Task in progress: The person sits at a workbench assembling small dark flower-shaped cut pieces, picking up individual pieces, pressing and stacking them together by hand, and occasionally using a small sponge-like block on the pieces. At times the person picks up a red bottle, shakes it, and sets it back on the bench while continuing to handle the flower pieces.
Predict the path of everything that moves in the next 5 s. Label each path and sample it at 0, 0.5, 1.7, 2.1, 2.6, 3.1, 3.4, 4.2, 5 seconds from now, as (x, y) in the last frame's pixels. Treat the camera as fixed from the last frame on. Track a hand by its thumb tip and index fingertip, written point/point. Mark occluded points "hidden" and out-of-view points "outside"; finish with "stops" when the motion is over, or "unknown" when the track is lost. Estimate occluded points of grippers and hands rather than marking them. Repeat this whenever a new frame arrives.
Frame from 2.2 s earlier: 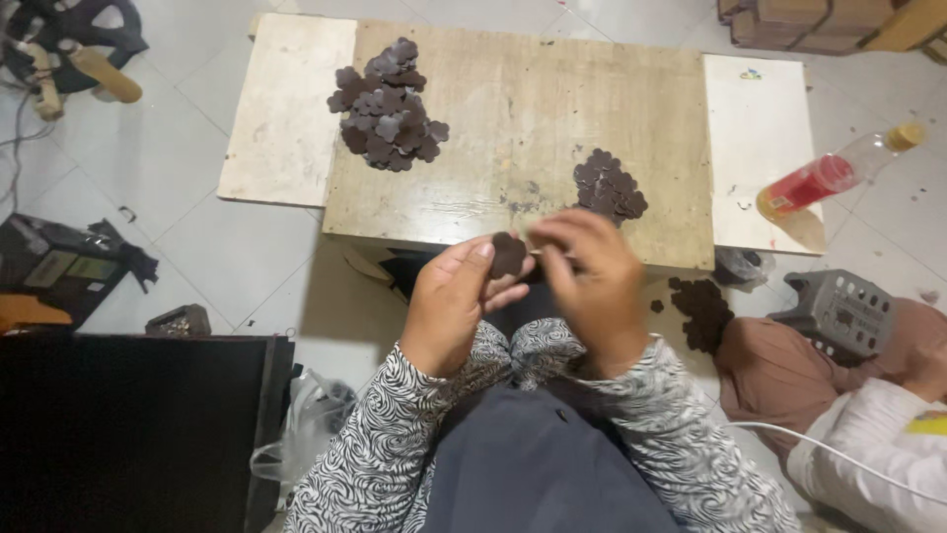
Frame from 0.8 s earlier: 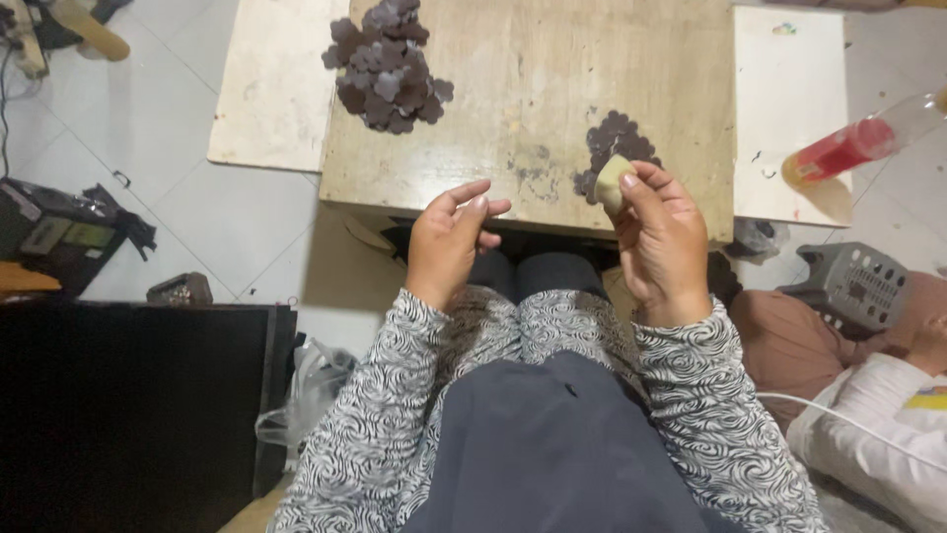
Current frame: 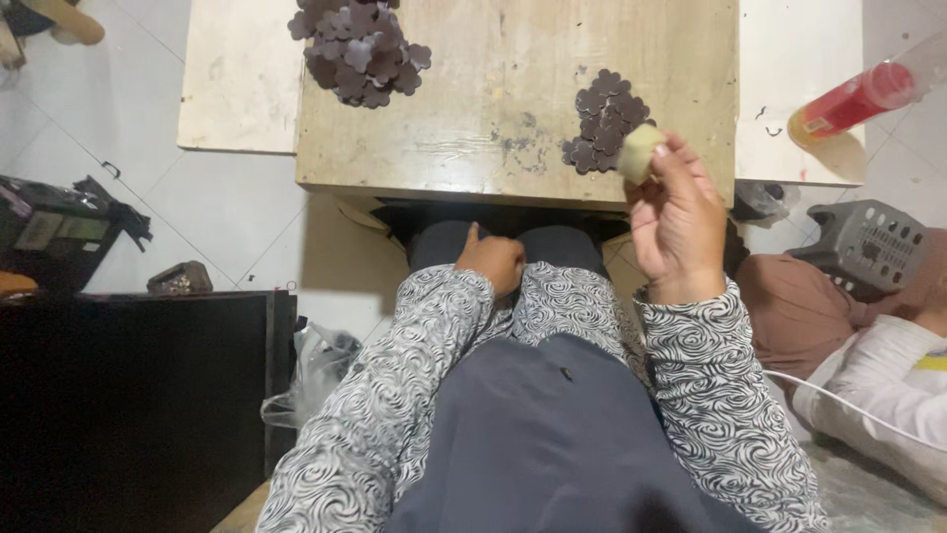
dark brown flower-shaped piece: hidden hidden (518, 189) (509, 183) (513, 193) (503, 196) (499, 181) (488, 174) (484, 182)
small pale yellow sponge: (639, 152) (668, 174) (550, 167) (533, 151) (563, 167) (551, 158) (487, 191) (478, 196) (530, 187)
left hand: (517, 263)/(520, 266) (578, 170)/(566, 145) (506, 202)/(519, 162) (498, 197)/(512, 160) (504, 208)/(517, 173) (488, 210)/(507, 174) (485, 193)/(512, 167) (472, 188)/(482, 146) (462, 189)/(468, 154)
right hand: (666, 152)/(669, 134) (691, 177)/(695, 160) (567, 173)/(560, 149) (547, 148)/(534, 118) (578, 167)/(566, 142) (573, 169)/(571, 143) (515, 209)/(508, 180) (500, 228)/(492, 207) (541, 205)/(536, 182)

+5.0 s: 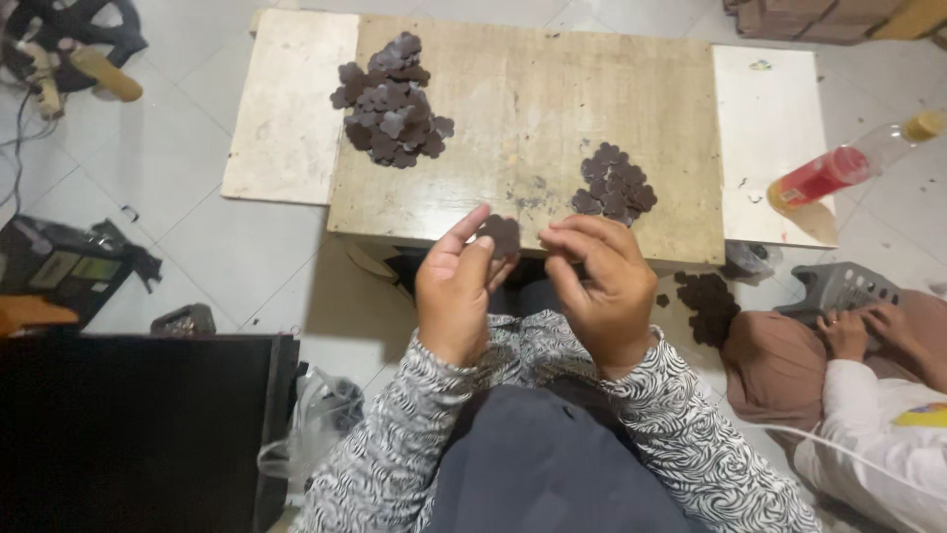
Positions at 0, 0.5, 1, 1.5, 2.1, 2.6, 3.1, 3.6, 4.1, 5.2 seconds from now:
dark brown flower-shaped piece: (499, 235) (507, 237) (507, 245) (518, 256) (512, 261) (511, 257) (513, 250) stops
small pale yellow sponge: (545, 241) (506, 249) (519, 244) (549, 259) (516, 249) (523, 256) (549, 238) (537, 240) (544, 238) (535, 240)
left hand: (480, 241)/(484, 210) (495, 238)/(502, 202) (496, 247)/(500, 215) (516, 268)/(488, 212) (516, 260)/(530, 241) (514, 260)/(530, 241) (502, 260)/(526, 236) (498, 265)/(519, 235) (504, 261)/(519, 228) (500, 251)/(522, 233)
right hand: (554, 258)/(551, 236) (522, 270)/(521, 253) (533, 260)/(533, 242) (538, 256)/(533, 235) (530, 257)/(527, 238) (535, 261)/(528, 242) (547, 246)/(557, 220) (547, 241)/(545, 224) (552, 240)/(549, 225) (541, 250)/(537, 233)

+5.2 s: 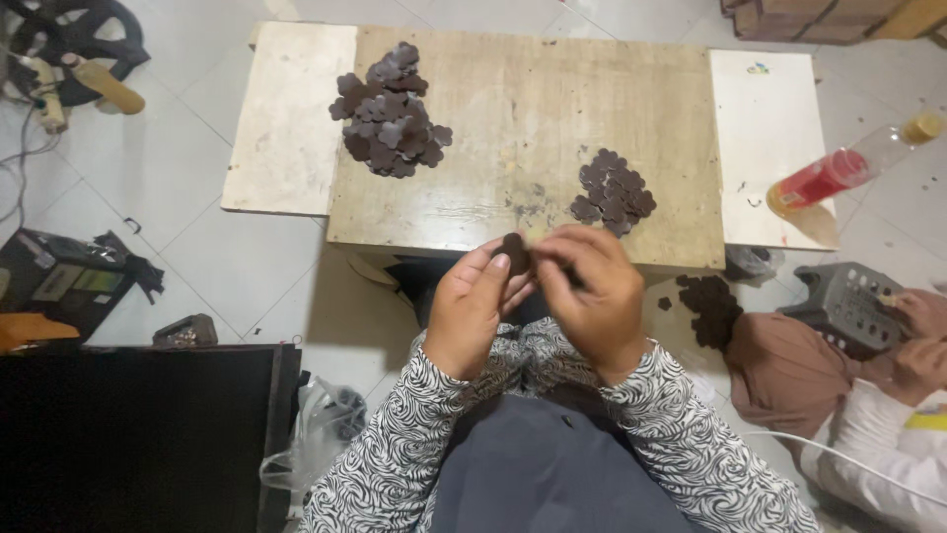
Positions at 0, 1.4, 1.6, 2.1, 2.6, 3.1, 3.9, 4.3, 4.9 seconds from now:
small pale yellow sponge: (534, 247) (501, 259) (509, 257) (531, 251) (543, 246) (531, 252) (507, 258) (517, 258) (532, 257)
left hand: (500, 259)/(521, 240) (518, 281)/(527, 261) (516, 279)/(527, 256) (495, 268)/(519, 256) (504, 257)/(521, 247) (502, 275)/(520, 241) (516, 278)/(539, 257) (494, 266)/(524, 242) (485, 266)/(506, 245)
right hand: (540, 257)/(536, 241) (523, 277)/(518, 265) (540, 252)/(531, 237) (536, 267)/(530, 249) (551, 257)/(547, 242) (542, 268)/(538, 253) (529, 274)/(524, 256) (527, 279)/(527, 261) (536, 271)/(544, 256)

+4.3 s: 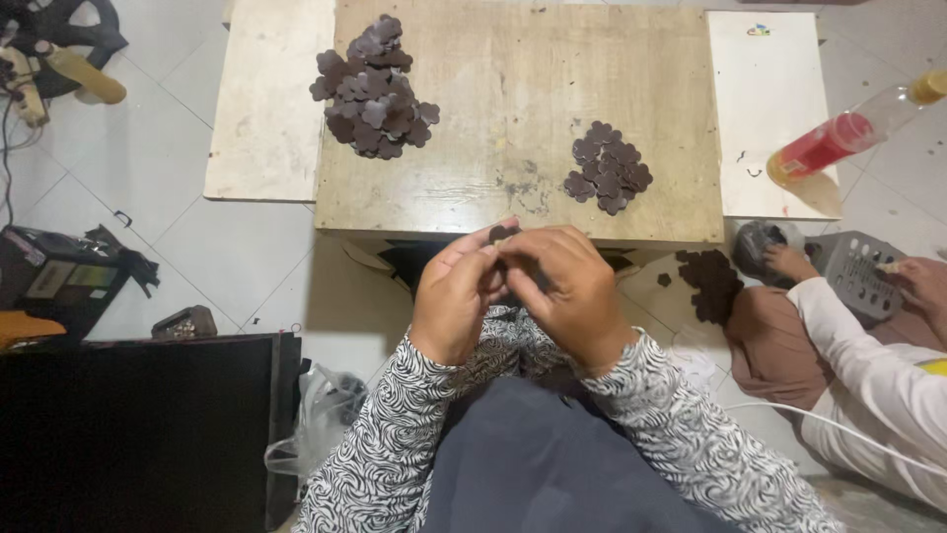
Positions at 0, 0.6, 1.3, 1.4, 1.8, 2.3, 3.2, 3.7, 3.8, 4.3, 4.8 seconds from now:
dark brown flower-shaped piece: (503, 238) (498, 244) (510, 261) (506, 253) (504, 247) (495, 242) (498, 243) (471, 249) (471, 252) (493, 265) (494, 266)
small pale yellow sponge: (510, 237) (526, 237) (529, 228) (543, 227) (545, 241) (511, 255) (544, 228) (583, 204) (635, 199) (915, 112) (896, 94)
left hand: (487, 247)/(517, 221) (479, 247)/(499, 225) (490, 253)/(514, 238) (485, 257)/(512, 238) (503, 256)/(514, 222) (501, 246)/(508, 217) (484, 253)/(498, 230) (467, 254)/(480, 238) (466, 256)/(477, 241) (489, 267)/(500, 255) (491, 267)/(501, 259)
right hand: (521, 259)/(520, 240) (530, 251)/(538, 235) (534, 233)/(544, 225) (553, 218)/(565, 205) (562, 230)/(554, 212) (532, 259)/(520, 236) (548, 234)/(544, 204) (589, 212)/(587, 198) (638, 201)/(642, 182) (933, 118)/(942, 115) (913, 99)/(922, 90)

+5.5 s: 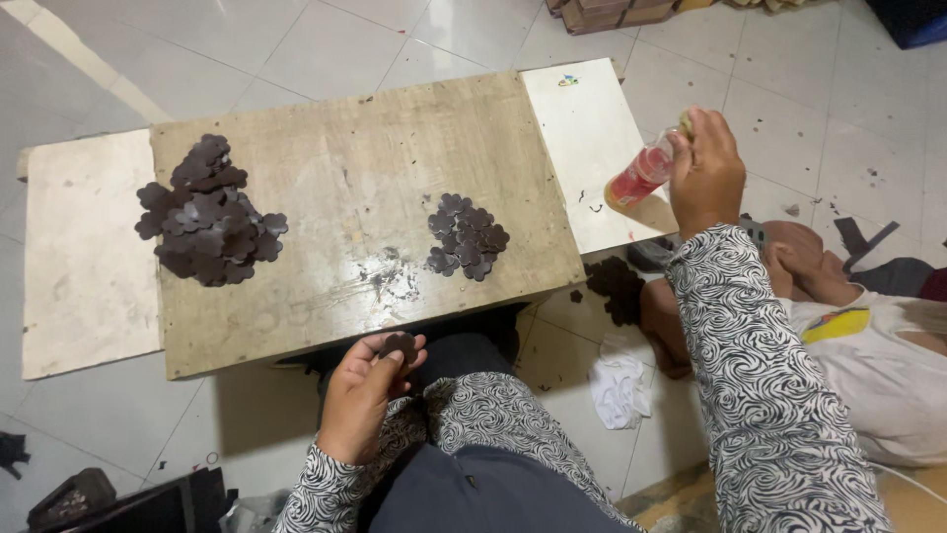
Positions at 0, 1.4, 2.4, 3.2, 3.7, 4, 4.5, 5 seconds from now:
dark brown flower-shaped piece: (398, 349) (409, 353) (414, 358) (414, 352) (421, 348) (432, 344) (422, 341) (410, 347)
small pale yellow sponge: (685, 124) hidden (678, 130) (691, 117) (666, 147) (440, 325) (409, 327) (395, 339)
left hand: (395, 352)/(404, 341) (403, 356)/(413, 345) (411, 355)/(421, 346) (414, 354)/(422, 338) (425, 353)/(435, 332) (424, 354)/(437, 326) (412, 355)/(425, 331) (406, 355)/(422, 326)
right hand: (677, 138)/(693, 114) (696, 170)/(677, 168) (662, 138)/(684, 118) (688, 132)/(705, 104) (662, 154)/(662, 140) (445, 340)/(440, 304) (429, 328)/(405, 319) (420, 350)/(405, 339)

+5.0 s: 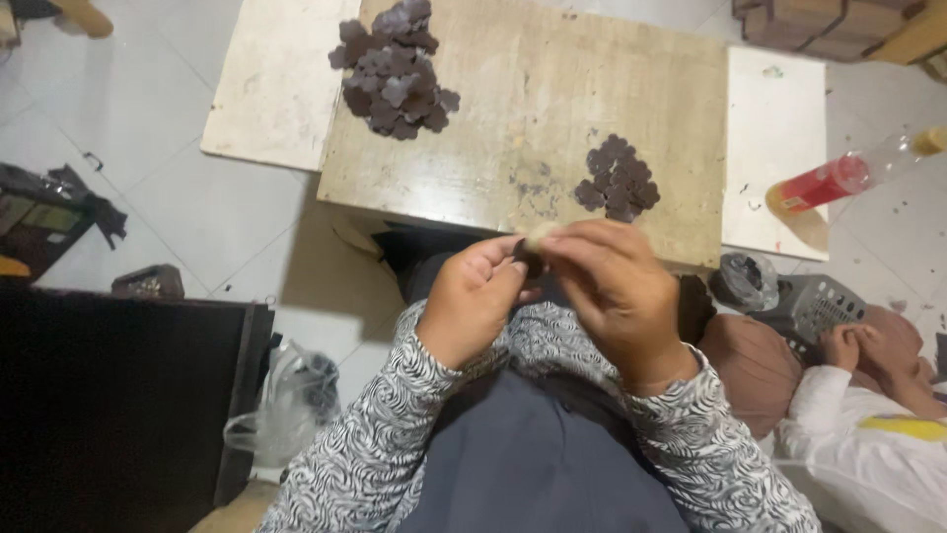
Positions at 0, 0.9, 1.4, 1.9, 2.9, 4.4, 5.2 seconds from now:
small pale yellow sponge: (540, 237) (536, 247) (529, 256) (565, 243) (522, 251) (549, 260) (519, 247)
left hand: (522, 263)/(544, 244) (515, 260)/(536, 238) (511, 259)/(532, 240) (496, 265)/(516, 250) (519, 281)/(539, 261) (510, 259)/(528, 249) (514, 275)/(535, 246)
right hand: (556, 258)/(553, 239) (560, 262)/(558, 240) (537, 276)/(537, 255) (558, 262)/(556, 245) (533, 262)/(536, 242) (572, 254)/(570, 240) (537, 277)/(527, 259)

